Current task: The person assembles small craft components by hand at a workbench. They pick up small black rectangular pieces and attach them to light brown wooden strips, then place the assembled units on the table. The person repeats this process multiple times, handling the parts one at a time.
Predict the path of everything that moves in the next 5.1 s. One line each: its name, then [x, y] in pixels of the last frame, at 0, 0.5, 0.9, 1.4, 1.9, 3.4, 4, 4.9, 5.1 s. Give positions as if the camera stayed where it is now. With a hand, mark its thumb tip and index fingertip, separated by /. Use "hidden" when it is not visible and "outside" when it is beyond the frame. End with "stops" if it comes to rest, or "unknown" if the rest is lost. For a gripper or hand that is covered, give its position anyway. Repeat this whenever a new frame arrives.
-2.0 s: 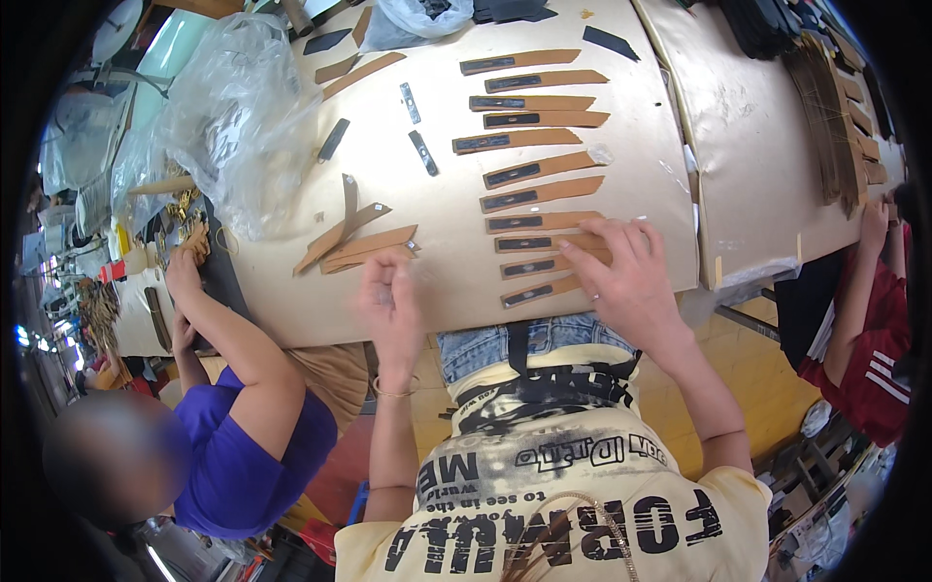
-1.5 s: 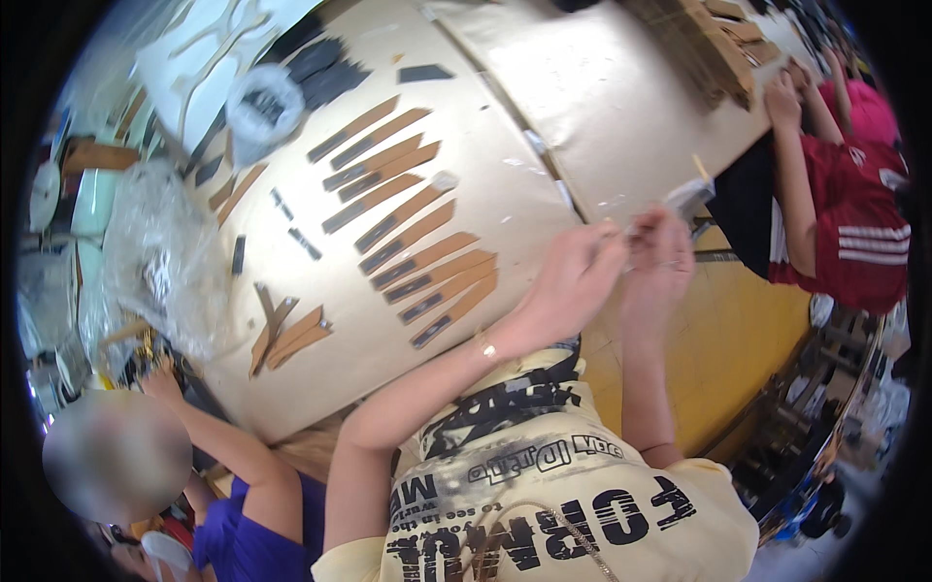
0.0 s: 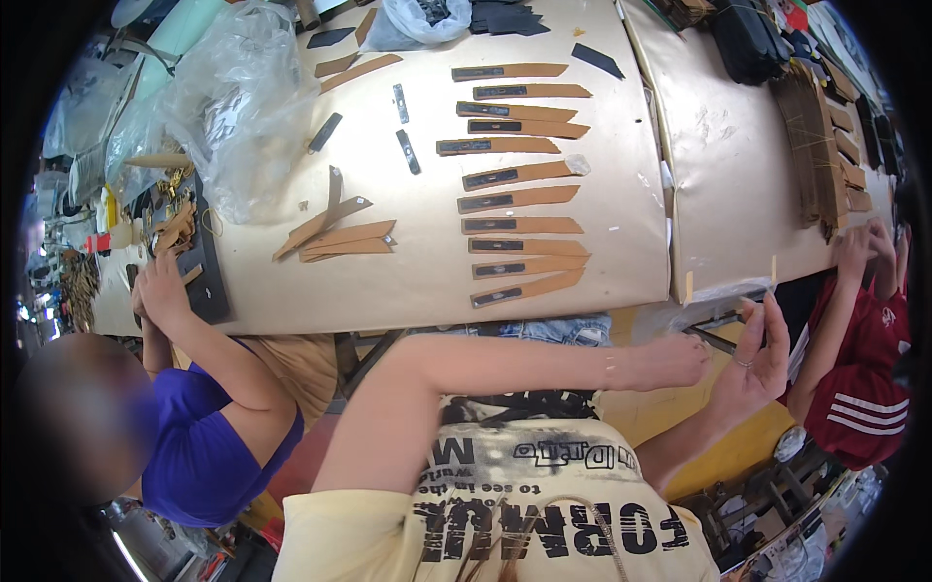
left hand: [683, 377]/[689, 366] [500, 292]/[509, 276] [507, 285]/[517, 269] [508, 282]/[517, 270] [494, 272]/[498, 263] [501, 309]/[516, 288] [424, 288]/[420, 279] [419, 282]/[417, 280] [354, 264]/[354, 267]
right hand: [752, 314]/[763, 295] [554, 300]/[543, 271] [556, 304]/[544, 274] [555, 307]/[544, 274] [537, 304]/[534, 272] [551, 310]/[548, 280] stops

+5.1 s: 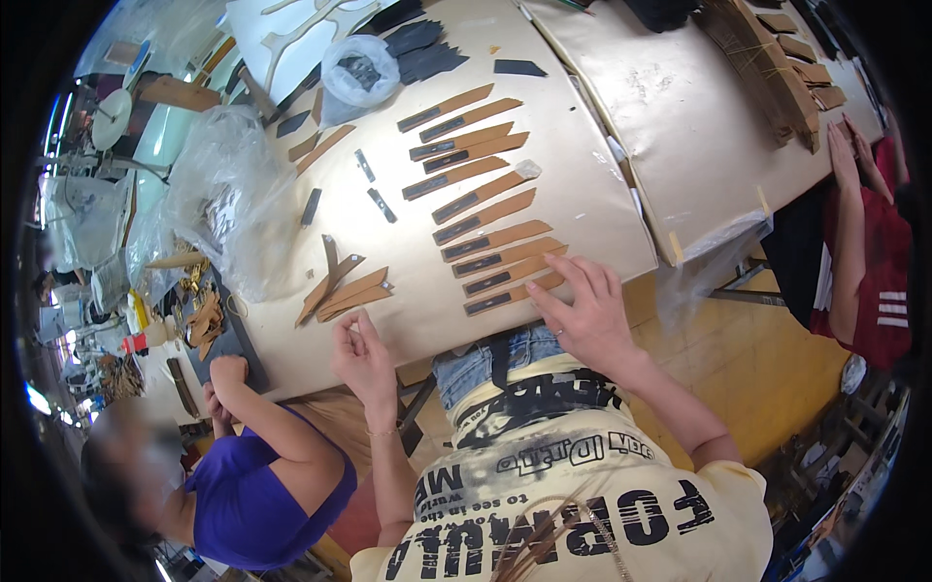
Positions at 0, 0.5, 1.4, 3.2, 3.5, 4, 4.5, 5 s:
tan strip with angled tip: [332, 265] [332, 265] [332, 265] [319, 308] [313, 288] [314, 285] [300, 299] [300, 299]
tan strip with angled tip: [355, 287] [355, 287] [355, 287] [338, 291] [342, 290] [324, 251] [328, 240] [328, 240]
left hand: [364, 315]/[366, 317] [711, 314]/[708, 306] [709, 323]/[706, 313] [318, 328]/[310, 319] [311, 309]/[301, 300] [310, 306]/[300, 293] [339, 236]/[329, 221] [363, 218]/[353, 201]
right hand: [549, 311]/[534, 289] [747, 267]/[748, 249] [788, 243]/[790, 227] [380, 283]/[365, 274] [379, 277]/[372, 273] [368, 240]/[363, 239] [423, 157]/[418, 148] [454, 79]/[450, 61]

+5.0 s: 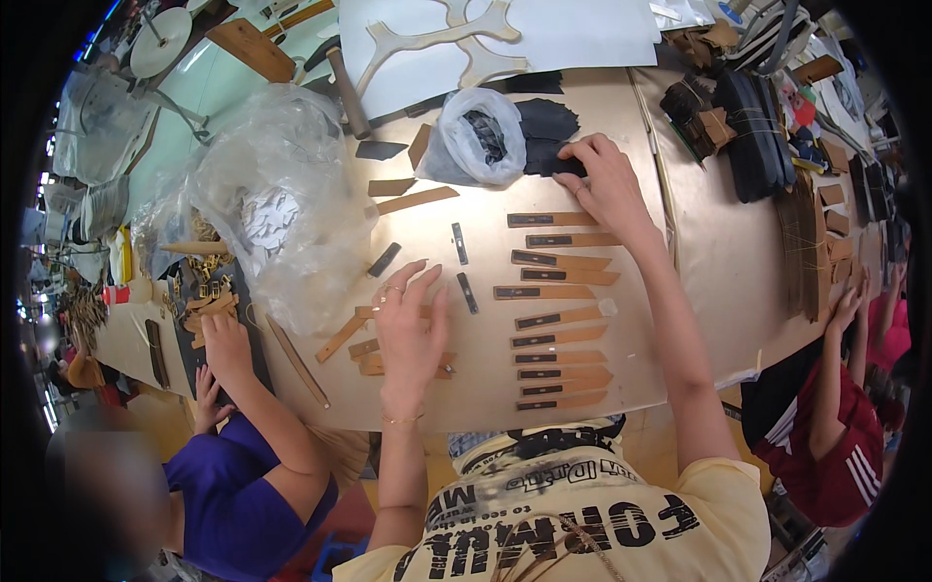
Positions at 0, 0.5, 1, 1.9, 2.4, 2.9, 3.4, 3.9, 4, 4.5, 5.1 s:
black angled piece: [568, 167] [566, 182] [537, 217] [592, 196] [645, 220] [647, 239] [647, 296] [644, 319] stops
black angled piece: hidden hidden hidden hidden hidden hidden hidden [535, 112] [546, 113] [648, 258] [650, 291]
left hand: [441, 293]/[436, 272] [512, 252]/[505, 233] [511, 224]/[510, 214] [594, 221]/[599, 211] [610, 241]/[620, 232] [613, 240]/[625, 224] [616, 211]/[628, 201] [539, 143]/[539, 121] [540, 139]/[542, 122] [630, 257]/[639, 242] [626, 311]/[638, 276]
right hand: [564, 177]/[566, 155] [572, 189]/[574, 183] [621, 243]/[625, 223] [651, 218]/[660, 202] [647, 196]/[640, 185] [647, 250]/[654, 234] [641, 311]/[648, 291] [641, 312]/[643, 287] [648, 282]/[650, 259] [660, 258]/[642, 266] [660, 284]/[640, 292]

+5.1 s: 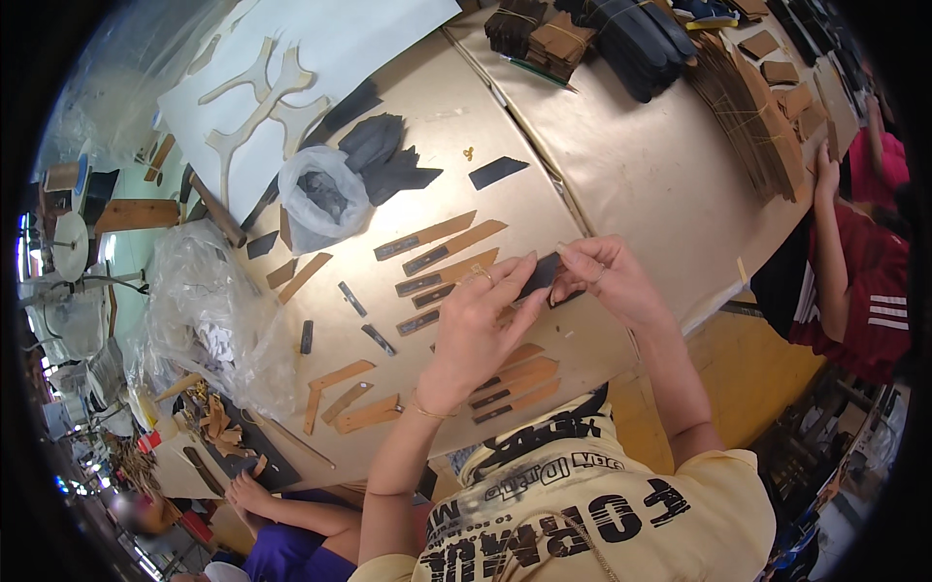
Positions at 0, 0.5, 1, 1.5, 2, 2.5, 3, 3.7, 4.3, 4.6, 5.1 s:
black angled piece: [540, 274] [569, 275] [546, 270] [555, 272] stops
black angled piece: hidden [538, 257] [437, 283] [553, 226] [549, 243] stops
black angled piece: hidden hidden hidden hidden hidden [419, 184] [576, 342] [567, 368] [579, 375] [579, 378] [585, 340]
left hand: [535, 297]/[531, 256] [523, 269]/[527, 247] [426, 285]/[433, 263] [536, 262]/[545, 226] [535, 277]/[543, 249] [397, 290]/[392, 270] [555, 343]/[564, 345] [553, 356]/[560, 360] [565, 362]/[572, 368] [571, 370]/[573, 375] [558, 336]/[555, 338]
right hand: [562, 252]/[545, 268] [597, 232]/[575, 250] [575, 258]/[577, 253] [601, 246]/[605, 224] [570, 247]/[561, 227] [430, 192]/[444, 174] [581, 350]/[577, 323] [583, 366]/[586, 355] [598, 376]/[595, 371] [603, 373]/[594, 373] [609, 368]/[604, 367]

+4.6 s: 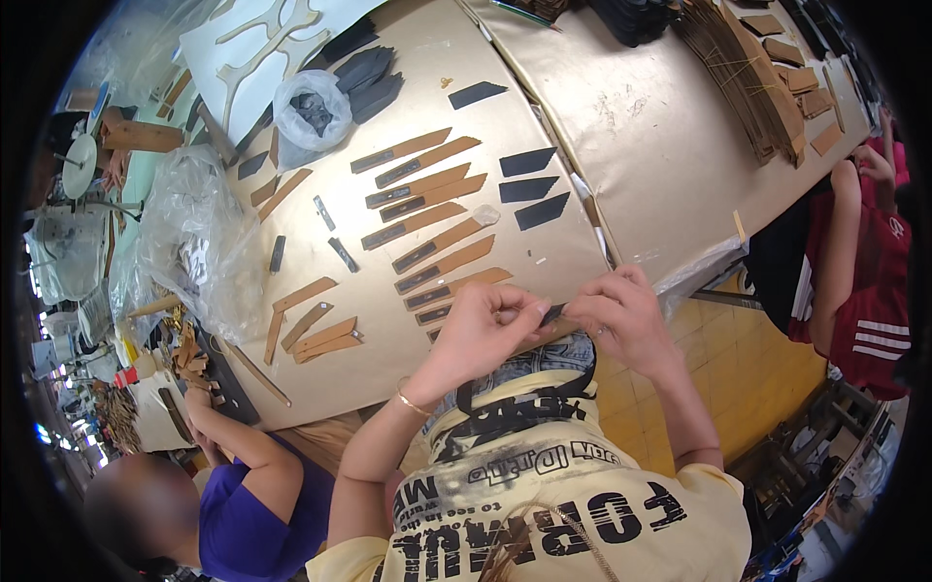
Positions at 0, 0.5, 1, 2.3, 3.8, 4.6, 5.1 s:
black angled piece: [552, 313] [560, 270] [554, 242] stops
black angled piece: hidden [568, 312] [573, 272] stops
black angled piece: hidden hidden hidden [360, 50] [349, 45] [457, 104] [501, 121]
left hand: [543, 305]/[547, 315] [531, 265]/[529, 273] [532, 245]/[523, 238] [337, 153]/[332, 140] [334, 77]/[350, 64] [435, 109]/[444, 89] [421, 120]/[429, 111]
right hand: [581, 318]/[570, 312] [588, 312]/[581, 306] [566, 280]/[566, 264] [384, 42]/[387, 35] [368, 64]/[368, 54] [465, 105]/[458, 93] [510, 118]/[506, 108]

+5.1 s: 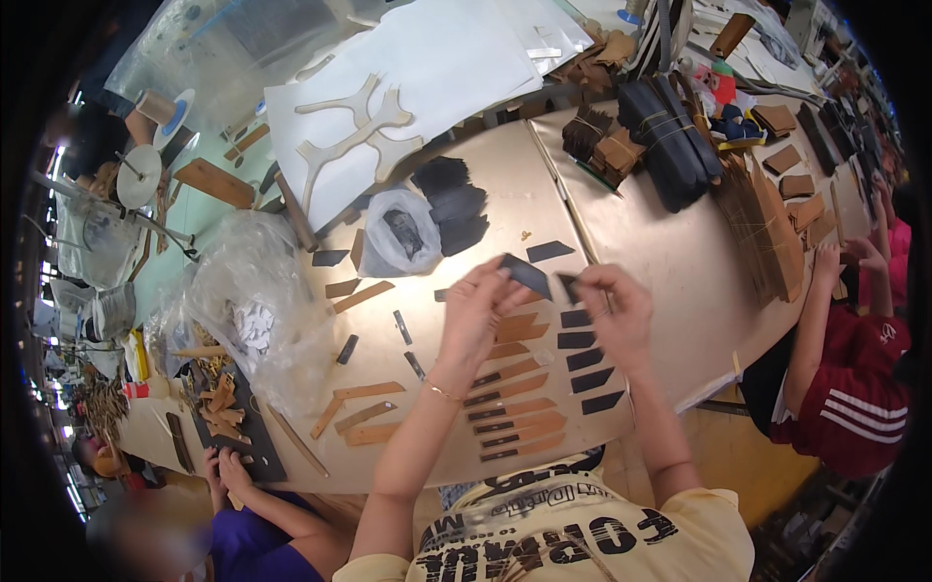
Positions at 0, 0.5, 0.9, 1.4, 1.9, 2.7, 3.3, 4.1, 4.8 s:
black angled piece: [526, 275] [502, 287] [560, 306] [572, 324] [569, 296] stops
black angled piece: hidden hidden hidden [550, 339] [469, 310] [544, 226] stops
left hand: [503, 268]/[507, 256] [483, 283]/[480, 276] [528, 305]/[536, 301] [536, 334]/[549, 332] [435, 321]/[445, 316] [508, 261]/[511, 249] [487, 416]/[487, 407] [500, 462]/[505, 451] [514, 453]/[522, 448]
right hand: [577, 284]/[576, 276] [567, 267]/[569, 262] [563, 317]/[567, 292] [577, 341]/[572, 336] [573, 294]/[558, 288] [554, 221]/[551, 218] [604, 277]/[601, 266] [550, 456]/[547, 440] [548, 453]/[548, 443]

